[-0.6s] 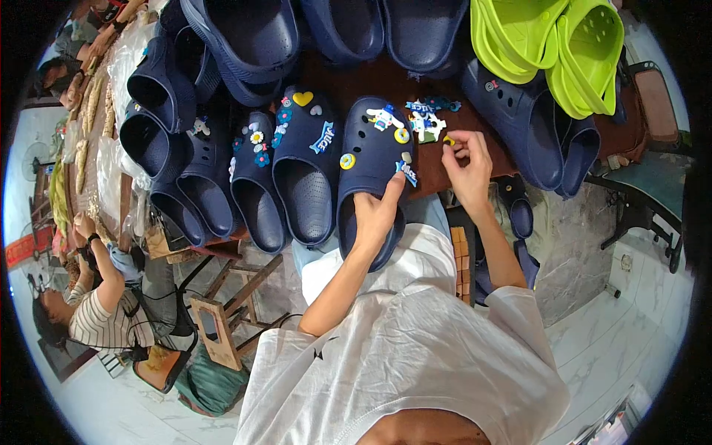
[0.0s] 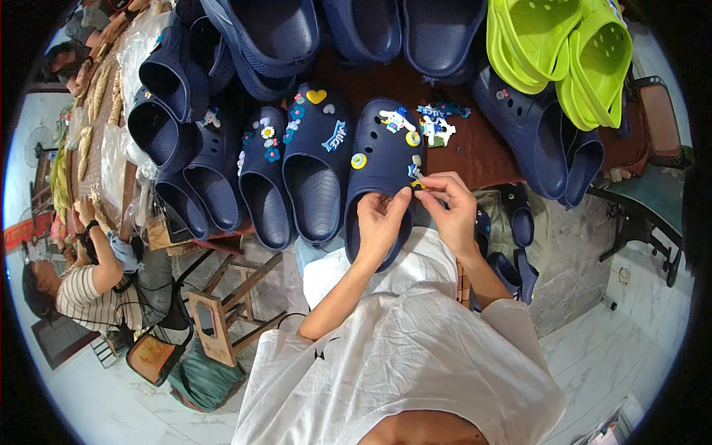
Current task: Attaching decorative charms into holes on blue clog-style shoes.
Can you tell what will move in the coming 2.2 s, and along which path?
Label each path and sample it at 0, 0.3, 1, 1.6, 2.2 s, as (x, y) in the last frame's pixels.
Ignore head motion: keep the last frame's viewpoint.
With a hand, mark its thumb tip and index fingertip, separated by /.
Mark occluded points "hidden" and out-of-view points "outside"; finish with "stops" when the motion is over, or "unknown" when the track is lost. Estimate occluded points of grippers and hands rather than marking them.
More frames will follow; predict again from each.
right hand: (420, 192)/(422, 182) (422, 188)/(420, 179) (423, 190)/(417, 179) (421, 189)/(416, 181) (431, 170)/(426, 161)

